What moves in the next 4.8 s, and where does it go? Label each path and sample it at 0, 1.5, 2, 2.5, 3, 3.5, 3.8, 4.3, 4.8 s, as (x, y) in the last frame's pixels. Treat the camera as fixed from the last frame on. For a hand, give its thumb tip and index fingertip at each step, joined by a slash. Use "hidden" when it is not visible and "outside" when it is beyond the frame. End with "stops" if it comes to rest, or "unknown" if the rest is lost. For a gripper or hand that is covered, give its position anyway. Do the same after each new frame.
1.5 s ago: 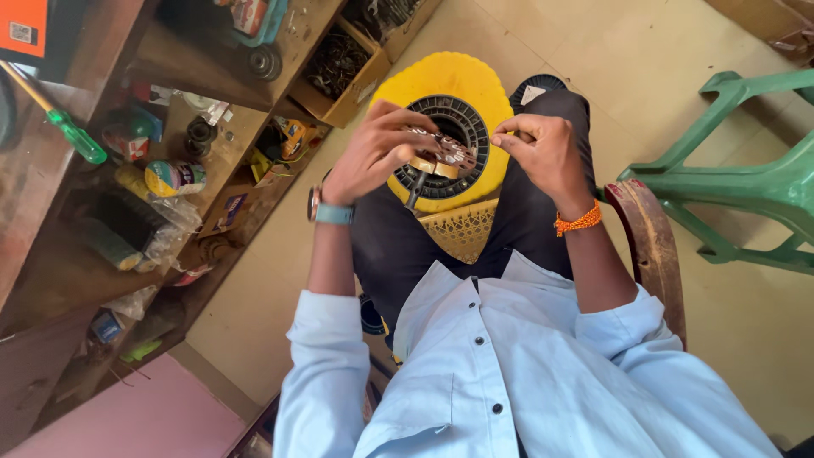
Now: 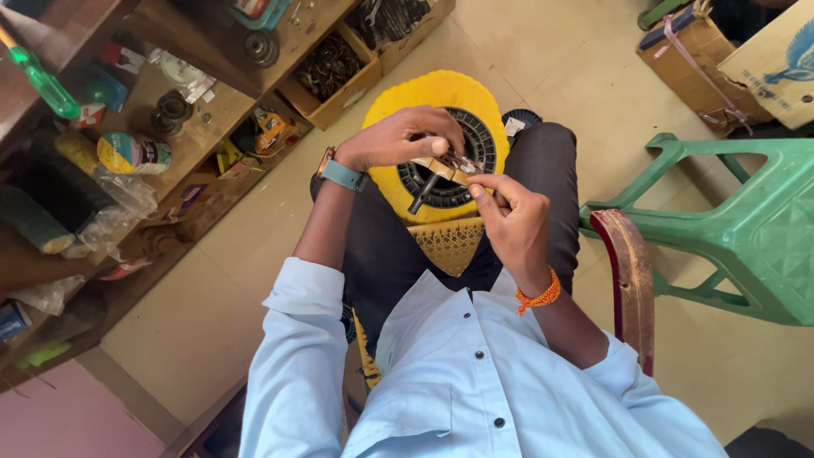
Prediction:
motor stator with shaft: (444, 165) (437, 160) (447, 156) (445, 156) (446, 164) (452, 161) (443, 159) (451, 150) (449, 154)
thin copper wire: (467, 182) (429, 226) (460, 128) (506, 133) (479, 171) (442, 207) (425, 205) (454, 127) (476, 120)
left hand: (449, 149)/(458, 156) (408, 228)/(421, 206) (435, 177)/(434, 181) (439, 186)/(429, 175) (434, 136)/(450, 149) (467, 124)/(458, 148) (394, 157)/(413, 152) (434, 174)/(434, 174) (444, 166)/(443, 164)
right hand: (477, 187)/(476, 180) (439, 233)/(438, 227) (466, 122)/(468, 123) (514, 132)/(515, 131) (490, 174)/(492, 170) (446, 212)/(446, 211) (432, 216)/(425, 206) (460, 126)/(463, 125) (483, 118)/(486, 116)

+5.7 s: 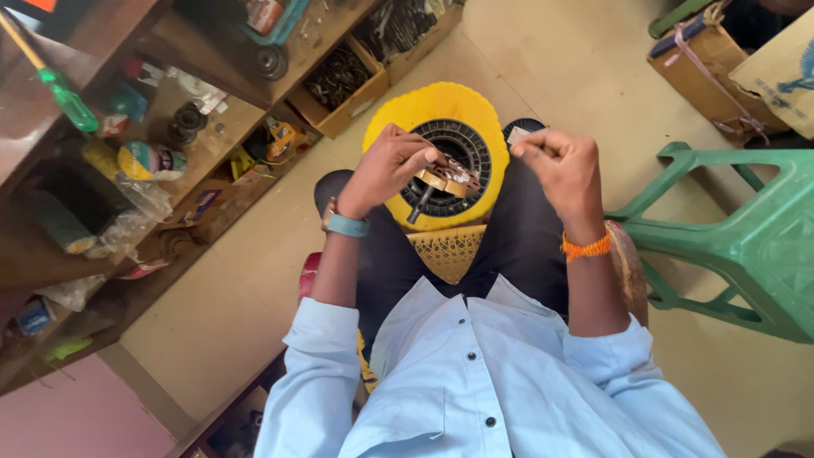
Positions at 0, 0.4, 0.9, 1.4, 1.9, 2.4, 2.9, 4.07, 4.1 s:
thin copper wire: (511, 148) (445, 226) (426, 227) (450, 149) (467, 135) (483, 145) (458, 193) (448, 150) (448, 151)
left hand: (437, 153)/(442, 161) (448, 145)/(445, 161) (409, 213)/(426, 199) (443, 178)/(446, 173) (448, 174)/(449, 176) (445, 166)/(445, 157) (457, 161)/(449, 159) (434, 189)/(412, 162) (434, 188)/(412, 161)
right hand: (518, 147)/(518, 147) (445, 228)/(449, 222) (430, 228)/(431, 225) (452, 144)/(458, 146) (472, 134)/(474, 133) (489, 140)/(497, 143) (461, 194)/(468, 190) (452, 147)/(458, 148) (450, 143)/(456, 145)

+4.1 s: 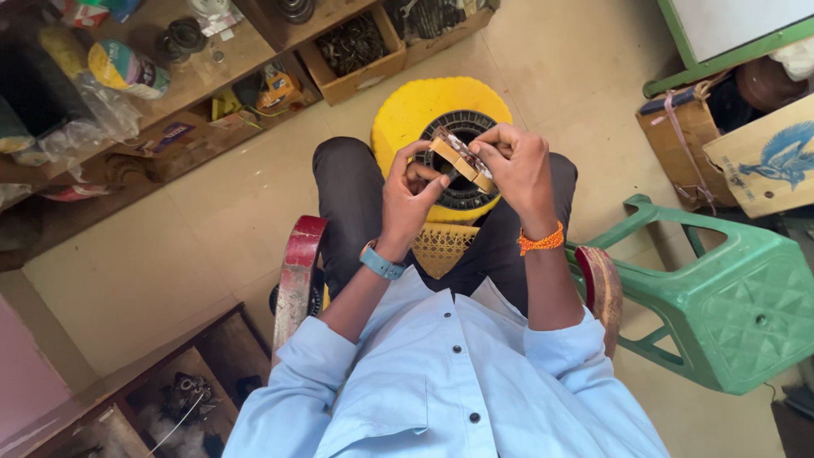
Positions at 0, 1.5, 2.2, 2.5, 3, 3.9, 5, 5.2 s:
thin copper wire: (471, 146) (460, 213) (446, 209) (456, 216) (472, 144) (521, 175) (439, 203) (469, 152)
left hand: (445, 180)/(430, 147) (477, 136)/(464, 161) (435, 212)/(442, 200) (460, 227)/(461, 191) (448, 175)/(450, 169) (474, 152)/(471, 155) (436, 203)/(439, 193) (443, 174)/(445, 168)
right hand: (477, 139)/(482, 142) (463, 215)/(466, 212) (456, 211)/(458, 208) (459, 214)/(461, 215) (479, 143)/(479, 144) (527, 174)/(526, 175) (444, 208)/(445, 205) (475, 153)/(476, 154)

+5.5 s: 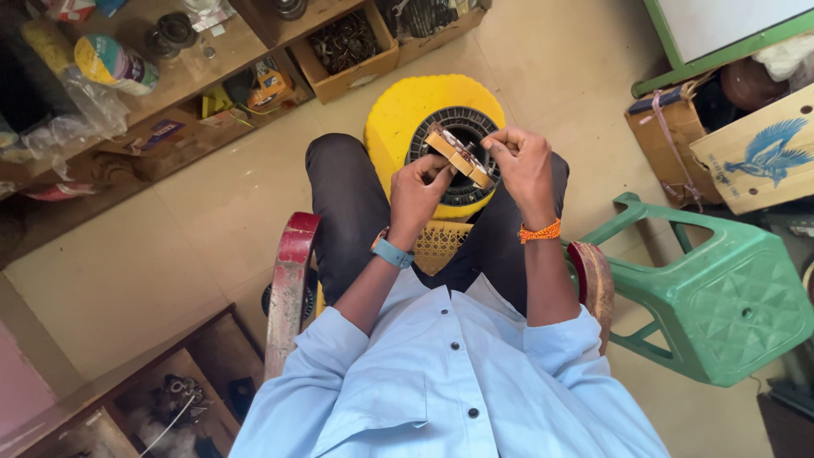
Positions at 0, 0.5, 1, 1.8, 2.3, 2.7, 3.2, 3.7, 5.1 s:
thin copper wire: (483, 141) (510, 152) (457, 196) (435, 199) (452, 162) (485, 145) (490, 167) (462, 184) (499, 145)
left hand: (451, 168)/(448, 167) (463, 179)/(462, 161) (471, 132)/(453, 150) (453, 127)/(447, 123) (442, 175)/(443, 171) (452, 164)/(447, 163) (475, 159)/(465, 152) (482, 136)/(466, 153) (451, 170)/(446, 163)
right hand: (490, 141)/(489, 144) (513, 152)/(515, 153) (461, 199)/(466, 195) (439, 207)/(434, 201) (460, 157)/(466, 158) (488, 143)/(491, 146) (495, 167)/(499, 165) (465, 190)/(465, 185) (504, 147)/(507, 148)

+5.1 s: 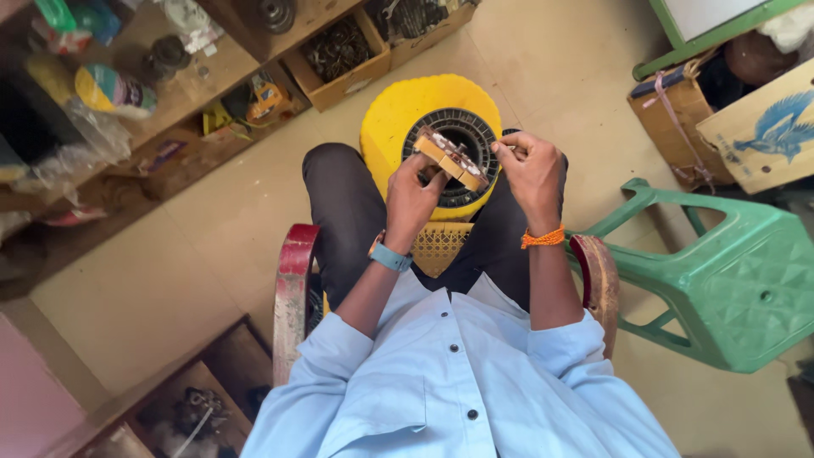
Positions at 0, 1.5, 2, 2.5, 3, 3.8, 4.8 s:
thin copper wire: (492, 144) (423, 204) (468, 134) (487, 133) (515, 137) (426, 202) (470, 142)
left hand: (445, 172)/(440, 165) (396, 147)/(395, 149) (438, 171)/(438, 170) (449, 172)/(444, 169) (465, 160)/(456, 149) (465, 132)/(455, 138) (443, 168)/(441, 163)
right hand: (497, 145)/(501, 146) (428, 212)/(425, 209) (470, 131)/(472, 130) (491, 133)/(495, 132) (517, 138)/(517, 136) (429, 209)/(429, 203) (476, 140)/(475, 141)

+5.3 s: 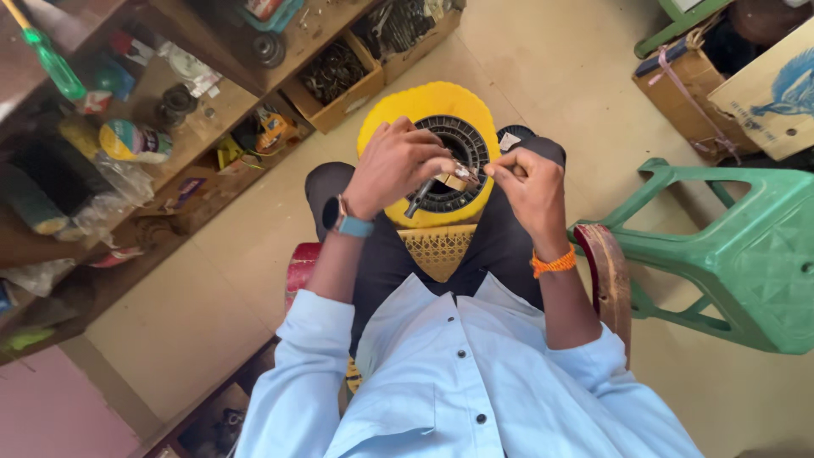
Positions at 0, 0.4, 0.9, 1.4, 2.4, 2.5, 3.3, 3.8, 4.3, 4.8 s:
thin copper wire: (485, 168) (436, 202) (426, 203) (420, 215) (496, 163) (498, 165) (457, 188) (461, 192) (452, 191) (424, 196)
left hand: (448, 164)/(445, 156) (455, 142)/(440, 153) (462, 139)/(451, 158) (417, 227)/(427, 205) (451, 201)/(446, 183) (449, 185)/(447, 167) (451, 161)/(454, 147) (448, 149)/(447, 156) (455, 129)/(450, 162) (441, 116)/(437, 124)
right hand: (489, 167)/(495, 167) (439, 203)/(442, 199) (434, 207)/(428, 204) (427, 220)/(425, 215) (501, 162)/(503, 164) (502, 164)/(504, 166) (464, 186)/(466, 187) (468, 192)/(469, 192) (455, 193)/(458, 187) (440, 200)/(428, 192)

